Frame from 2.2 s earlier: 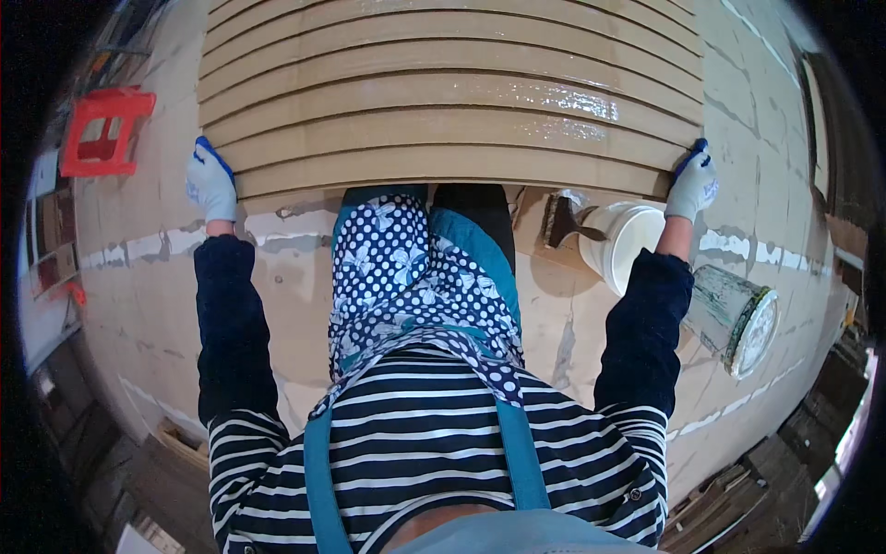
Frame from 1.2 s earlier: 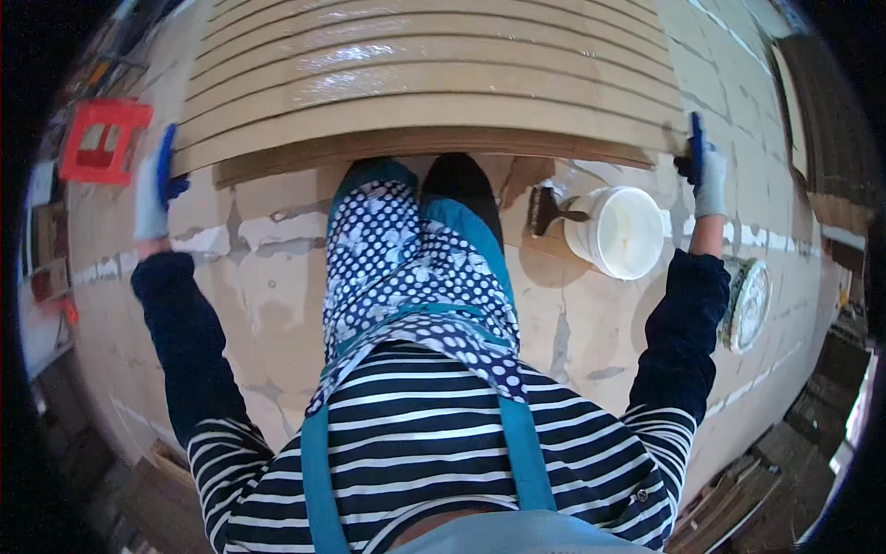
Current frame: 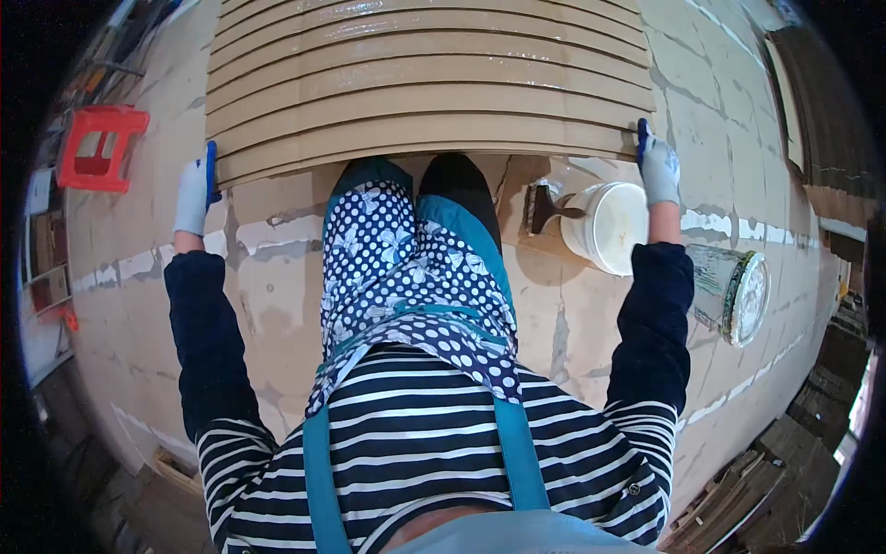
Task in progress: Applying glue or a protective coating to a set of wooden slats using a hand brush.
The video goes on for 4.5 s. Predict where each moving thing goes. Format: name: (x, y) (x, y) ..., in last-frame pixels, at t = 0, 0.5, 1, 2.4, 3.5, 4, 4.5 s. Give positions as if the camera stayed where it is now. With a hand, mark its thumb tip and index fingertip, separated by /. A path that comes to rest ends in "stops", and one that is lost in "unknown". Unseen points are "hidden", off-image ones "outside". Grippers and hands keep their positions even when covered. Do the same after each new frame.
fanned stack of brown cardboard sheets: (429, 72) (438, 68) (440, 82) (428, 71) (438, 67) (432, 60) (419, 46)
left hand: (207, 156)/(208, 166) (180, 161)/(182, 149) (203, 142)/(205, 152) (193, 151)/(199, 161) (209, 135)/(216, 143) (213, 108)/(213, 118) (216, 93)/(218, 104)
right hand: (644, 133)/(654, 134) (668, 125)/(655, 128) (654, 122)/(650, 132) (660, 125)/(660, 151) (653, 114)/(645, 125) (669, 111)/(666, 124) (634, 69)/(633, 80)

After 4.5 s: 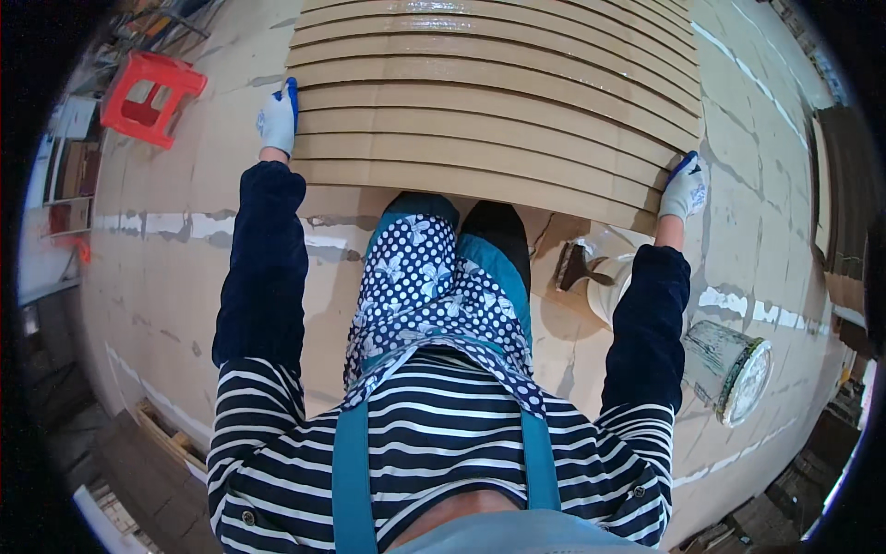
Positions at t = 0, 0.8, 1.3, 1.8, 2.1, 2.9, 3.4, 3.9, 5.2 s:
fanned stack of brown cardboard sheets: (498, 91) (495, 98) (510, 99) (508, 82) (512, 75) (512, 102) (516, 115) (509, 129) (493, 126)
left hand: (285, 84)/(284, 95) (278, 100)/(281, 103) (286, 113)/(284, 113) (272, 72)/(281, 76) (291, 75)/(296, 82) (273, 161)/(278, 140) (235, 136)/(240, 130) (268, 130)/(267, 130) (275, 125)/(270, 134)
right hand: (691, 153)/(687, 162) (692, 164)/(686, 169) (694, 167)/(686, 177) (701, 139)/(700, 149) (692, 137)/(692, 148) (678, 211)/(688, 212) (719, 228)/(706, 218) (700, 207)/(689, 210) (707, 205)/(697, 211)

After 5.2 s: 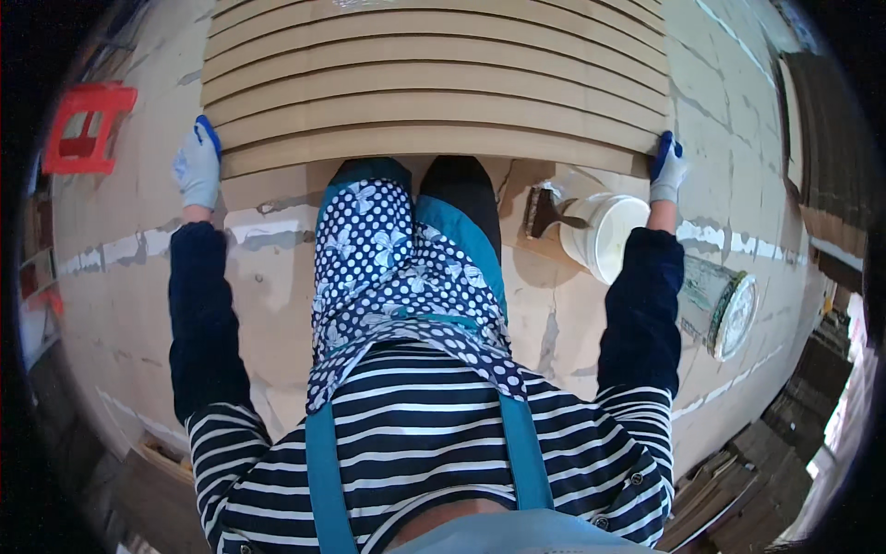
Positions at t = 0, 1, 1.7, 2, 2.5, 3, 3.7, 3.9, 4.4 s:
fanned stack of brown cardboard sheets: (438, 72) (452, 61) (460, 64) (452, 68) (436, 65) (418, 48) (448, 46) (446, 44) (452, 49)
left hand: (200, 119)/(198, 129) (205, 134)/(211, 142) (189, 137)/(195, 134) (199, 115)/(202, 127) (203, 115)/(207, 125) (200, 94)/(206, 95) (216, 100)/(217, 108) (205, 107)/(206, 110) (190, 146)/(191, 129)
right hand: (683, 140)/(672, 146) (657, 145)/(657, 162) (679, 155)/(664, 155) (667, 132)/(660, 146) (669, 129)/(662, 143) (683, 117)/(683, 129) (666, 106)/(659, 110) (662, 104)/(655, 107) (656, 139)/(667, 151)

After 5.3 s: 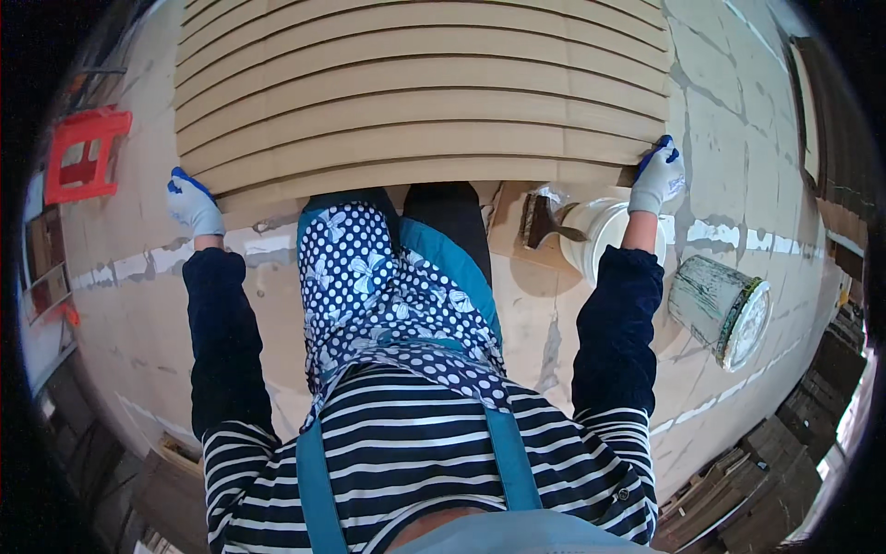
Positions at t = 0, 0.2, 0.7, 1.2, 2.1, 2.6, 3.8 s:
fanned stack of brown cardboard sheets: (421, 83) (425, 83) (418, 91) (419, 69) (410, 44) (425, 32) (425, 24)
wide wooden-handled brush: (548, 224) (548, 224) (548, 224) (548, 224) (548, 224) (548, 224) (549, 254)
left hand: (175, 171)/(180, 174) (179, 173)/(186, 173) (182, 163)/(190, 168) (190, 150)/(188, 160) (192, 147)/(194, 143) (174, 111)/(178, 117) (202, 72)/(190, 103)
right hand: (669, 138)/(663, 145) (674, 136)/(662, 143) (668, 134)/(660, 147) (670, 131)/(668, 138) (664, 109)/(658, 115) (680, 150)/(690, 146) (565, 261)/(560, 251)

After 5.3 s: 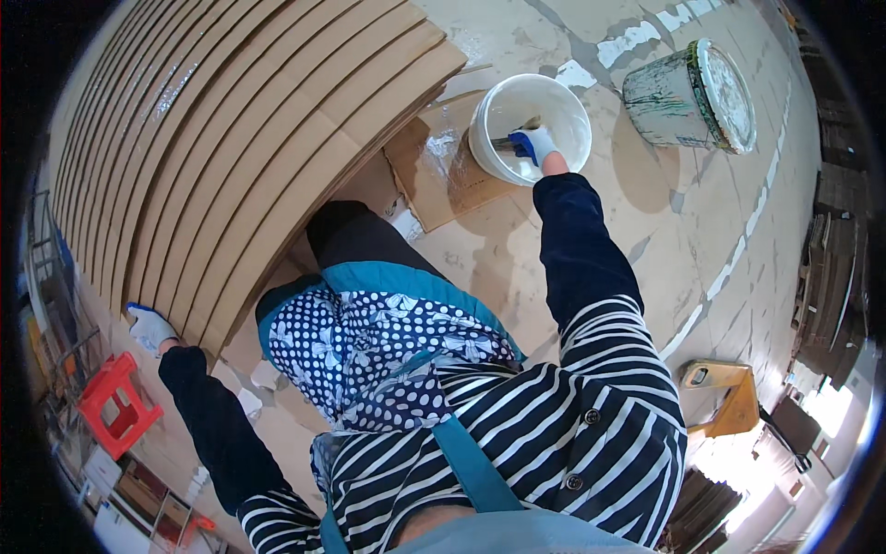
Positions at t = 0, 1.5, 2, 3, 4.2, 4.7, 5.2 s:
wide wooden-handled brush: (515, 141) (556, 121) (443, 81) (204, 243) (124, 252) (157, 291) (162, 320)
left hand: (129, 303)/(142, 326) (128, 292)/(136, 296) (104, 280)/(109, 286) (106, 278)/(105, 279) (111, 278)/(104, 284) (113, 280)/(107, 284) (107, 286)/(102, 294)
right hand: (508, 128)/(514, 130) (564, 120)/(567, 107) (469, 97)/(444, 73) (185, 201)/(202, 187) (113, 235)/(122, 212) (145, 261)/(152, 239) (172, 295)/(172, 285)

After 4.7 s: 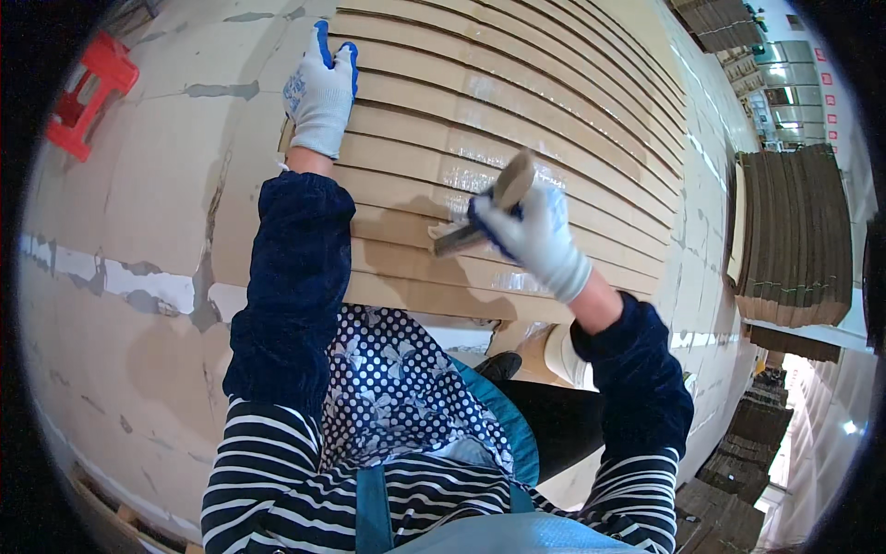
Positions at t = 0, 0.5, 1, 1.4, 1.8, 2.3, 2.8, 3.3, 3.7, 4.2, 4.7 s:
wide wooden-handled brush: (485, 216) (467, 241) (457, 244) (579, 115) (622, 187) (636, 175) (628, 271) (623, 170) (604, 252) (628, 236) (622, 375)
left hand: (349, 47)/(325, 30) (349, 41)/(321, 25) (350, 36)/(322, 17) (363, 34)/(342, 14) (349, 38)/(326, 22) (338, 40)/(316, 28) (333, 36)/(312, 22) (338, 38)/(317, 26) (330, 39)/(308, 24) (326, 34)/(308, 25) (309, 29)/(296, 19)
right hand: (486, 167)/(508, 170) (463, 227)/(478, 226) (467, 236)/(476, 229) (603, 85)/(595, 86) (625, 164)/(617, 167) (648, 150)/(640, 158) (639, 256)/(633, 253) (631, 155)/(632, 150) (617, 221)/(613, 221) (644, 227)/(641, 219) (638, 382)/(638, 375)

